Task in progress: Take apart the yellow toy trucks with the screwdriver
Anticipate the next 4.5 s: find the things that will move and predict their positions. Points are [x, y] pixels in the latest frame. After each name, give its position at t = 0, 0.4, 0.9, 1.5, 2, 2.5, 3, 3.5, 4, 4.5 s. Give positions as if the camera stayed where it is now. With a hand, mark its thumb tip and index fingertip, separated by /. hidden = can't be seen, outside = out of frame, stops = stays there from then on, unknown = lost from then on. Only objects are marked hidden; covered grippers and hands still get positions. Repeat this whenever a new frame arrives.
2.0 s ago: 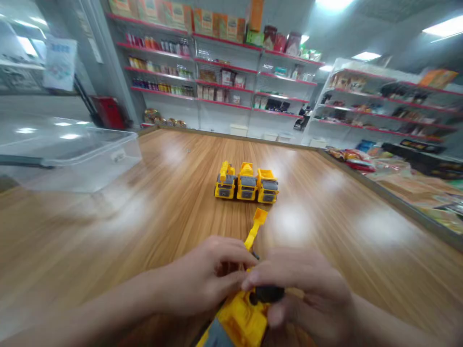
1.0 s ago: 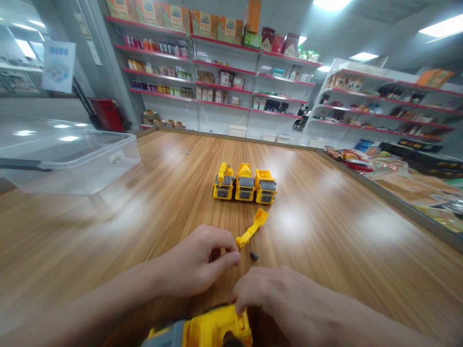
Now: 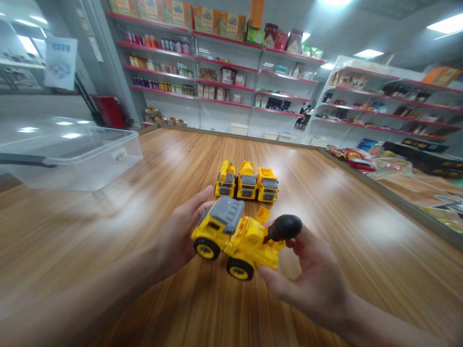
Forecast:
yellow toy truck with grey cab roof: [230, 236] [233, 222] [230, 228] [228, 230] [231, 237] [238, 235] [244, 236] stops
black screwdriver: [282, 229] [281, 215] [270, 239] [265, 241] [269, 253] [274, 255] [276, 267] [276, 265] [277, 265] [277, 261]
yellow toy excavator base: [261, 244] [261, 236] [252, 246] [247, 243] [250, 256] [255, 258] stops
left hand: [214, 192]/[234, 215] [243, 219]/[246, 214] [241, 216]/[242, 217] [236, 211]/[243, 222] [246, 221]/[244, 222] [253, 234]/[250, 219] [253, 250]/[248, 219] [253, 246]/[247, 218] [257, 255]/[250, 221] [256, 251]/[247, 220]
right hand: [262, 268]/[269, 232] [259, 257]/[264, 223] [276, 231]/[268, 237] [268, 248]/[259, 240] [262, 259]/[265, 266] [262, 259]/[261, 265] [260, 267]/[257, 277] [259, 263]/[258, 273] [262, 264]/[261, 275] [259, 262]/[258, 269]

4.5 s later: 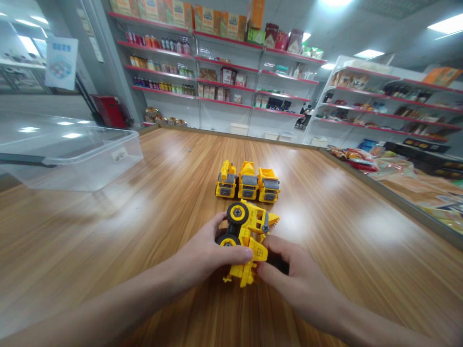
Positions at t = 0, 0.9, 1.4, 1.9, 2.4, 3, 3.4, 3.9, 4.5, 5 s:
yellow toy truck with grey cab roof: [242, 235] [235, 224] [233, 229] [227, 226] [230, 232] [239, 234] stops
black screwdriver: [277, 261] [279, 263] [288, 273] [303, 291] [331, 322] [271, 270] [278, 277] [280, 262] [282, 267] [280, 263]
yellow toy excavator base: [254, 260] [245, 249] [239, 257] [235, 253] [236, 250] [255, 259] [252, 261] [244, 256] [249, 256] [250, 255]
left hand: [256, 251]/[248, 220] [249, 240]/[238, 208] [244, 244]/[237, 211] [239, 236]/[233, 216] [236, 224]/[239, 227] [249, 240]/[243, 224] [256, 245]/[257, 231] [241, 235]/[253, 233] [251, 240]/[254, 224] [255, 242]/[248, 222]
right hand: [259, 263]/[258, 270] [265, 257]/[265, 260] unknown

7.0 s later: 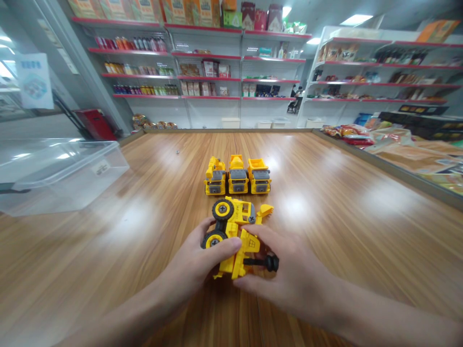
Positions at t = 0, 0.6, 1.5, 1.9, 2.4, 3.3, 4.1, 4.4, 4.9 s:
yellow toy truck with grey cab roof: [230, 229] [230, 229] [225, 226] [219, 218] [220, 218] [224, 221] stops
black screwdriver: [265, 262] [266, 262] [269, 247] [265, 242] [266, 244] [268, 254] [269, 244] stops
yellow toy excavator base: [247, 251] [247, 250] [236, 246] [231, 238] [235, 238] [238, 241] stops
left hand: [242, 235]/[234, 217] [247, 240]/[240, 218] [232, 239]/[247, 233] [230, 232]/[242, 221] [239, 234]/[236, 216] [242, 238]/[241, 218] [240, 236]/[235, 216] stops
right hand: [239, 283]/[239, 232] [243, 278]/[241, 233] [258, 256]/[249, 245] [258, 247]/[252, 241] [257, 245]/[250, 240] [255, 253]/[254, 239] [255, 236]/[254, 228] [255, 240]/[253, 227] [255, 241]/[253, 224]

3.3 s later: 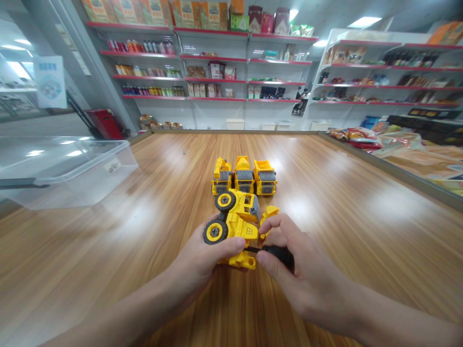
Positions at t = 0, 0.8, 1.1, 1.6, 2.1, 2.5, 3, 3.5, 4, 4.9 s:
yellow toy truck with grey cab roof: [231, 221] [231, 221] [229, 220] [231, 222] [232, 223] [233, 224] [235, 225] [237, 227] [236, 226] [239, 228]
black screwdriver: [275, 254] [275, 245] [273, 243] [273, 243] [275, 245] [272, 252] [276, 254] [276, 255] [278, 256] [271, 264]
yellow toy excavator base: [245, 241] [245, 241] [243, 239] [245, 241] [246, 242] [247, 245] [250, 247] [251, 249] [251, 247] [253, 256]
left hand: [250, 238]/[247, 219] [248, 236]/[242, 216] [247, 235]/[242, 217] [247, 236]/[241, 218] [249, 238]/[240, 219] [251, 242]/[241, 218] [252, 246]/[241, 218] [253, 247]/[242, 219] [253, 247]/[242, 217] [254, 244]/[238, 213]
right hand: [262, 253]/[261, 239] [262, 236]/[261, 229] [261, 240]/[259, 228] [262, 241]/[260, 225] [262, 244]/[263, 247] [259, 255]/[258, 262] [259, 254]/[264, 269] [257, 255]/[263, 268] [260, 254]/[262, 260] [249, 282]/[249, 257]

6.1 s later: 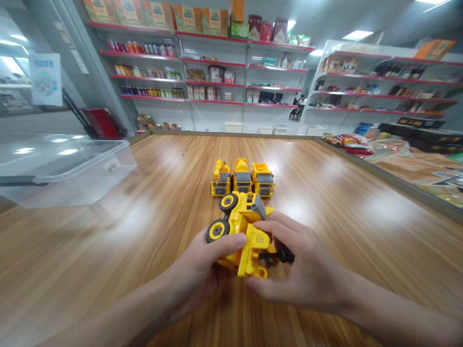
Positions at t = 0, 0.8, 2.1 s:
yellow toy truck with grey cab roof: [231, 227] [224, 220] [226, 221]
black screwdriver: [280, 254] [306, 228] [283, 248]
yellow toy excavator base: [255, 252] [286, 232] [276, 225]
left hand: [248, 235]/[255, 223] [226, 217]/[235, 220] [227, 218]/[235, 222]
right hand: [252, 280]/[253, 238] [297, 251]/[306, 240] [277, 251]/[275, 256]

